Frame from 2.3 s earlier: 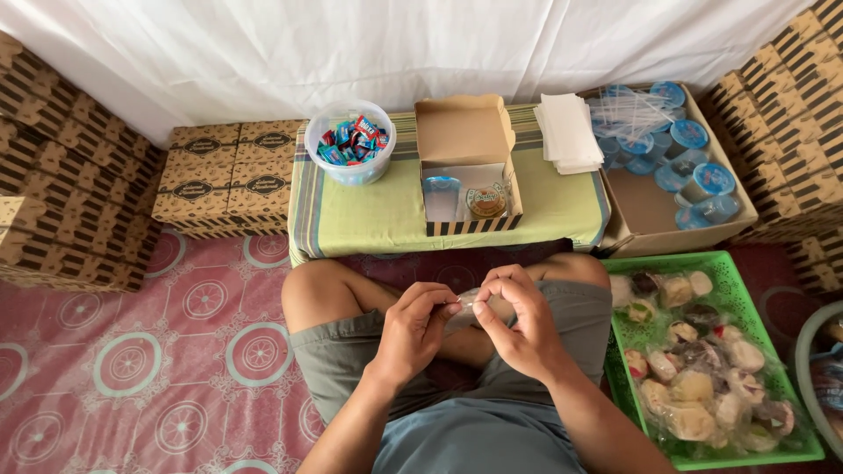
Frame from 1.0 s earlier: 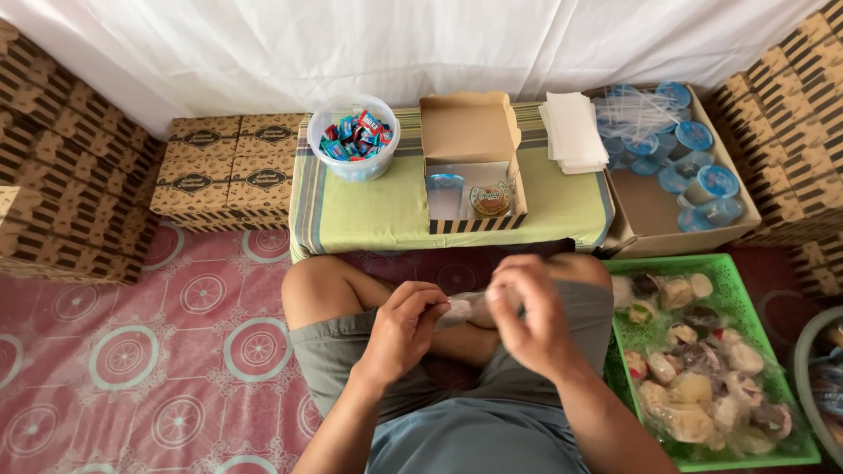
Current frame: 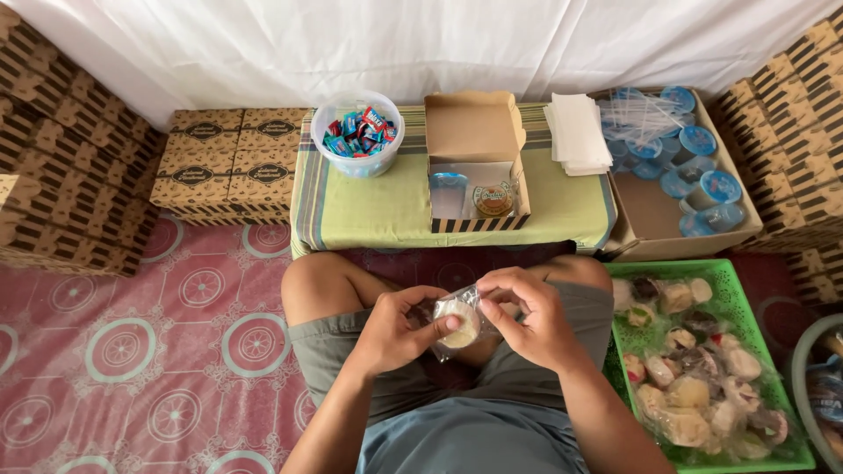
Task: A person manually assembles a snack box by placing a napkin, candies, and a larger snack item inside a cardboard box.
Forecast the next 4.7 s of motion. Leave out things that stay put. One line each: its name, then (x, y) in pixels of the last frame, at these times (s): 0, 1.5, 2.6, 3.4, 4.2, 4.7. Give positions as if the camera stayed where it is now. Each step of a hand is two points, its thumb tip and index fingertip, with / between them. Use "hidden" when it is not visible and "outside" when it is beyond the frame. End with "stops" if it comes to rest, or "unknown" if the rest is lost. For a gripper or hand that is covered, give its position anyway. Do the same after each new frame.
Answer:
round cake in clear wrapper: (456, 323) (455, 323) (454, 311) (457, 299) (429, 297) (441, 285)
left hand: (457, 328)/(448, 305) (452, 329)/(443, 303) (453, 342)/(443, 297) (416, 286)/(421, 289) (381, 279)/(388, 280) (385, 276)/(388, 264)
right hand: (482, 299)/(478, 288) (492, 314)/(495, 299) (488, 304)/(491, 311) (490, 305)/(495, 296) (499, 289)/(497, 267) (483, 300)/(482, 283)

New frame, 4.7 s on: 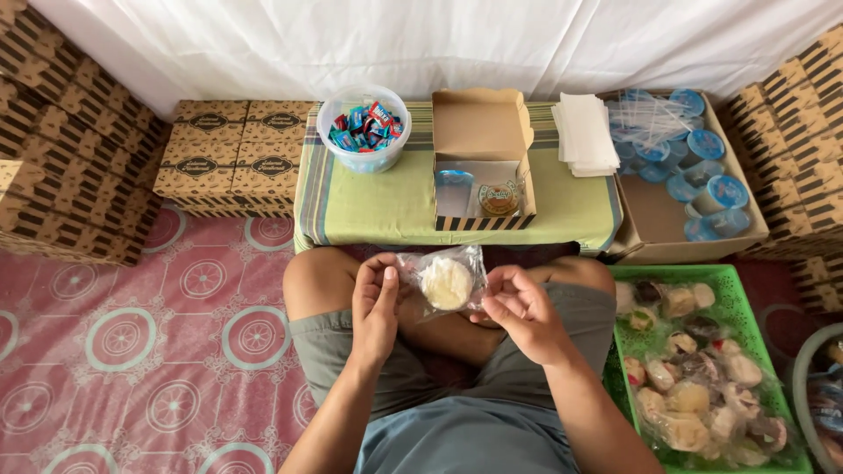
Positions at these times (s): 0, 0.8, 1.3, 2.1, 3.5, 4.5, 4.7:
round cake in clear wrapper: (445, 282) (463, 293) (465, 306) (464, 300) (497, 167) stops
left hand: (390, 271)/(393, 259) (434, 293)/(432, 294) (434, 288)/(434, 288) (455, 286)/(456, 279) (469, 151)/(464, 144) (478, 186)/(479, 168) (478, 185)/(479, 169)
right hand: (487, 299)/(486, 281) (490, 301)/(492, 290) (504, 280)/(495, 287) (488, 297)/(485, 267) (519, 168)/(525, 159) (506, 188)/(510, 157) (507, 190)/(512, 165)

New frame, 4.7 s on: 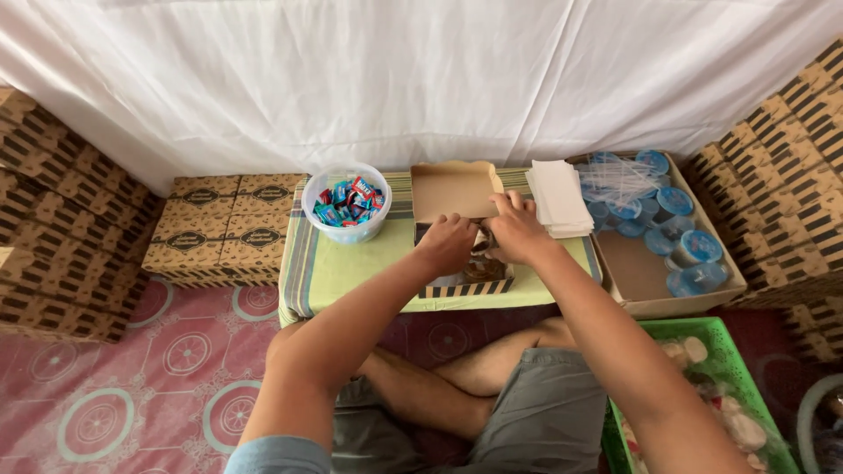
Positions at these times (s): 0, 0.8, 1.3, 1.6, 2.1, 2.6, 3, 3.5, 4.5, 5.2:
small blue-green wrapped candy: hidden hidden hidden hidden (383, 215) (445, 306) (477, 269) (479, 271) (462, 286) (462, 286)
left hand: (464, 250)/(464, 235) (464, 256)/(464, 243) (331, 202)/(333, 196) (328, 212)/(327, 203) (367, 219)/(374, 214) (445, 320)/(433, 283) (467, 269)/(474, 262) (468, 269)/(464, 266) (417, 224)/(418, 229) (423, 204)/(406, 190)
right hand: (490, 256)/(494, 231) (501, 249)/(497, 230) (531, 250)/(536, 245) (525, 253)/(533, 248) (534, 249)/(543, 242) (459, 313)/(457, 306) (488, 274)/(489, 266) (491, 273)/(495, 264) (485, 213)/(491, 205) (493, 207)/(498, 198)

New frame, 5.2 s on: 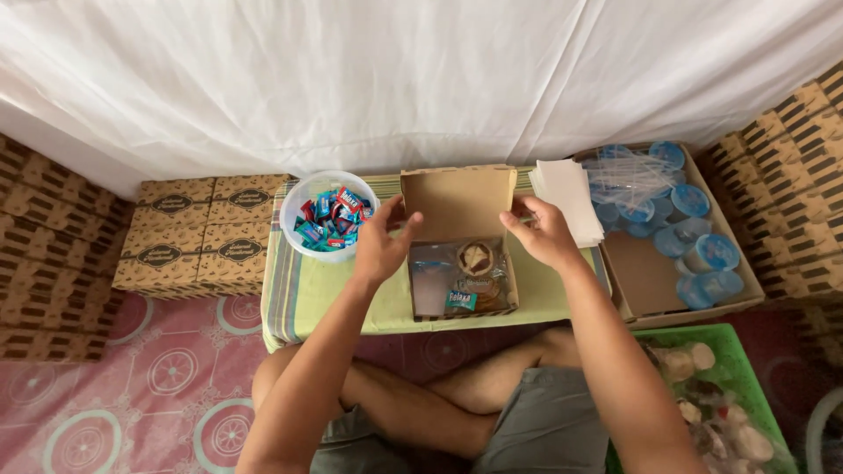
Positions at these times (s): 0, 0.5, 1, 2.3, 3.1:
patterned cardboard snack box: (461, 254) (464, 265) (466, 277) (462, 276) (458, 315)
left hand: (419, 218)/(399, 200) (413, 254)/(411, 231) (395, 281)/(414, 245) (474, 321)/(463, 253) (409, 340)/(394, 305)
right hand: (498, 217)/(502, 204) (518, 244)/(527, 241) (532, 267)/(506, 243) (491, 299)/(499, 259) (498, 340)/(503, 300)

